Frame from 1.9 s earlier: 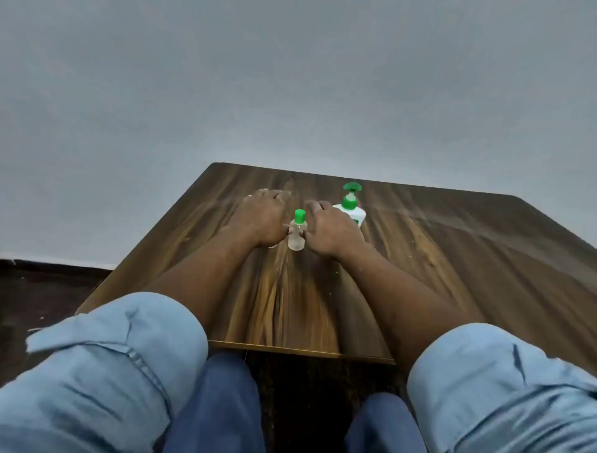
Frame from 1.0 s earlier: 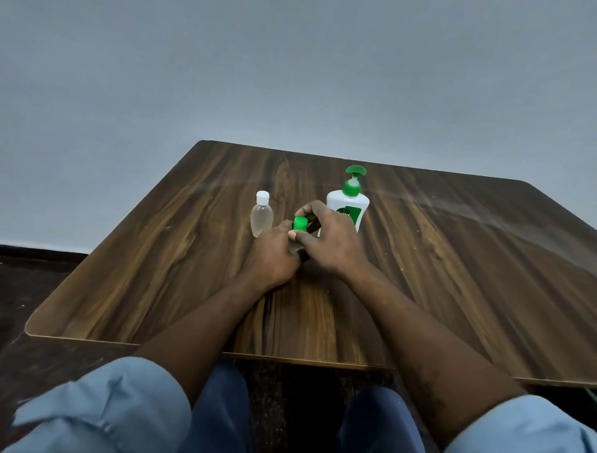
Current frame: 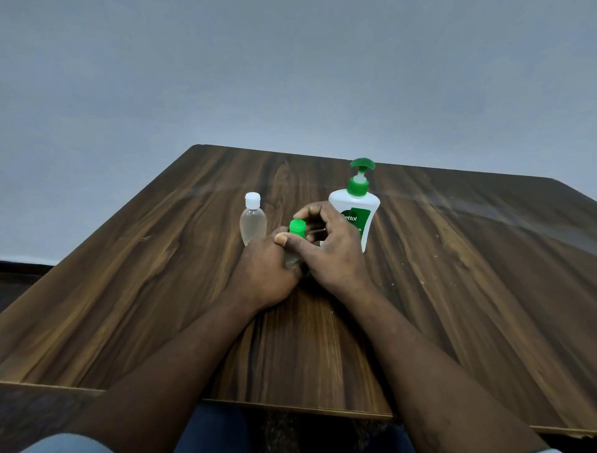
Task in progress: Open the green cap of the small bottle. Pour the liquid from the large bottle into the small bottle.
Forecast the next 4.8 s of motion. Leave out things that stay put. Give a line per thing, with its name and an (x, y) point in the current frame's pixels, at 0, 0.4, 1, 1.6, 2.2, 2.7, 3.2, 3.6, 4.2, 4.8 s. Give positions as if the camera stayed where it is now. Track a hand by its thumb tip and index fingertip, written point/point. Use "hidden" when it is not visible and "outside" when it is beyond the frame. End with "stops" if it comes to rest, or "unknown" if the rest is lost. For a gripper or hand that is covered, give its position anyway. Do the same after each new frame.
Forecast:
small clear plastic bottle: (293, 256) (292, 255) (294, 252) (294, 253) (295, 253) (295, 249) (296, 246) (297, 247) (299, 246) (334, 178)
small green screw cap: (298, 228) (298, 228) (299, 226) (298, 225) (298, 225) (320, 211) (391, 236) (387, 247) stops
left hand: (302, 254)/(299, 243) (300, 254)/(298, 249) (301, 250)/(293, 245) (303, 251)/(299, 242) (303, 251)/(296, 245) (312, 254)/(297, 240) (317, 256)/(291, 226) (320, 259)/(293, 239) (320, 255)/(296, 234) (349, 181)/(336, 158)
right hand: (279, 236)/(299, 220) (282, 236)/(301, 215) (296, 234)/(301, 214) (289, 235)/(299, 219) (292, 235)/(297, 215) (313, 219)/(323, 199) (390, 242)/(389, 228) (376, 255)/(385, 243) (392, 182)/(406, 169) (342, 198)/(367, 151)

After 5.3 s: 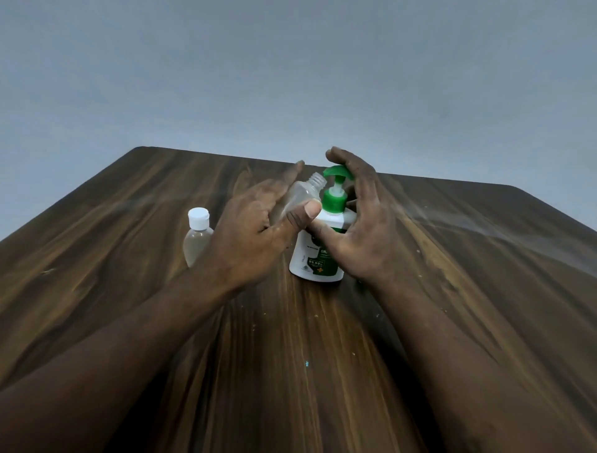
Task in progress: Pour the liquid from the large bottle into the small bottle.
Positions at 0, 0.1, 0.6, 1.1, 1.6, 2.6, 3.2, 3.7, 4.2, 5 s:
white Dettol bottle with green pump: (324, 241) (322, 240) (320, 240) (319, 240) (315, 238) stops
left hand: (310, 194)/(294, 156) (312, 192)/(298, 154) (311, 197)/(305, 167) (298, 189)/(302, 185) (288, 183)/(303, 183) (279, 178)/(302, 190) (275, 178)/(297, 192) (273, 179)/(299, 196) (276, 179)/(306, 207) (278, 178)/(304, 204)
right hand: (304, 213)/(337, 153) (304, 212)/(338, 153) (304, 211)/(341, 161) (304, 211)/(339, 171) (300, 211)/(339, 162) (301, 213)/(337, 171) (300, 209)/(335, 174) (299, 206)/(333, 176) (302, 209)/(336, 170) (303, 207)/(332, 168)

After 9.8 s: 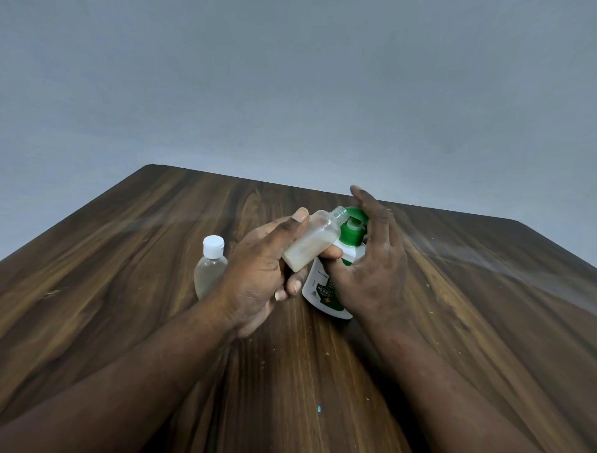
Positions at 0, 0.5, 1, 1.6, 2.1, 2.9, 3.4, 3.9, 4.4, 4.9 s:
right hand: (322, 235)/(356, 192) (323, 236)/(351, 206) stops

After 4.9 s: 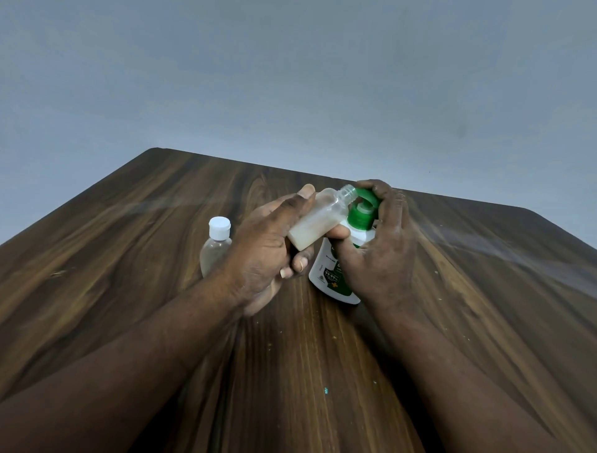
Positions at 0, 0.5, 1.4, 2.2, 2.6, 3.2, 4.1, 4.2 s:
left hand: (305, 190)/(326, 212) (305, 185)/(330, 208) (326, 195)/(329, 202) (323, 204)/(322, 193) stops

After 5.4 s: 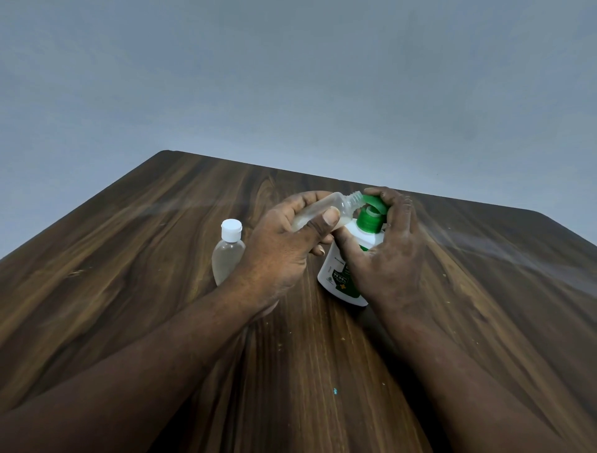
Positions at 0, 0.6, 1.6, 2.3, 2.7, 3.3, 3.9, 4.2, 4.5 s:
right hand: (337, 220)/(371, 193) (336, 220)/(370, 194) (337, 224)/(374, 190) (348, 224)/(375, 181) (358, 212)/(370, 177) (369, 209)/(367, 182) (366, 209)/(366, 184) (370, 207)/(368, 180) (368, 209)/(367, 185)

